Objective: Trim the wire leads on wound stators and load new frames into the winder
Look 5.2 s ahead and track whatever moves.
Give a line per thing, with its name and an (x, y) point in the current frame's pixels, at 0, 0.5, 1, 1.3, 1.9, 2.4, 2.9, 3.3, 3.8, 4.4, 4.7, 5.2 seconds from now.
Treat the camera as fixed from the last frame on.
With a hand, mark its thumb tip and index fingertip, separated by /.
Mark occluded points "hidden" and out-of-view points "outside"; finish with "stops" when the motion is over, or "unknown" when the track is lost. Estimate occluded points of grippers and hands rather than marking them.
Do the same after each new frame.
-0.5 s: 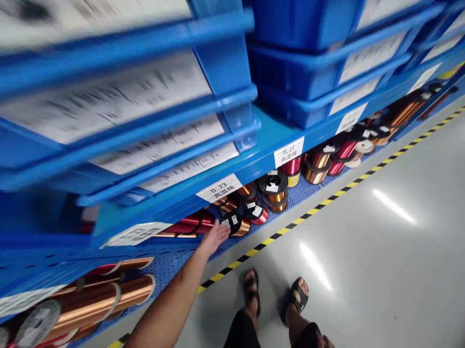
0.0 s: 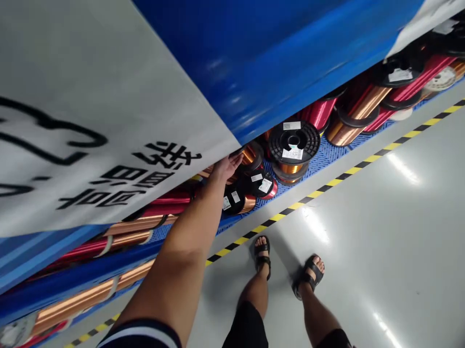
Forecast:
copper wire spool with black flanges: (246, 156) (243, 160) (212, 189) (209, 198) stops
left hand: (227, 147)/(235, 148) (228, 146)/(233, 144) (187, 201)/(189, 193) (195, 212)/(199, 203) (201, 216)/(206, 208) (202, 222)/(211, 219) (201, 216)/(214, 214) (202, 216)/(211, 214) (222, 223)/(229, 225) (264, 298)/(263, 295) (266, 312)/(266, 304) (264, 306)/(263, 305)
right hand: (311, 258)/(307, 252) (314, 259)/(306, 254) (318, 262)/(310, 254) (318, 263)/(311, 256) (317, 262)/(311, 256) (317, 259)/(311, 255) (322, 259)/(315, 257) (325, 263)/(315, 257) (323, 264)/(316, 260) (329, 263)/(315, 255) (327, 261)/(313, 254) (331, 259)/(313, 248)

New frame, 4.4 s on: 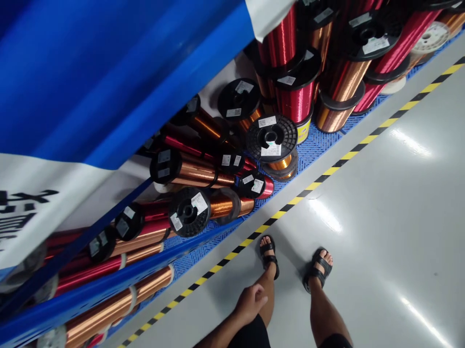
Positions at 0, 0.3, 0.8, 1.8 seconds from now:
left hand: (265, 298)/(265, 294) (267, 312)/(267, 303) (265, 305)/(264, 305) (264, 305)/(263, 303)
right hand: (328, 255)/(315, 248) (325, 253)/(313, 247) (327, 252)/(310, 241) (318, 251)/(305, 238)

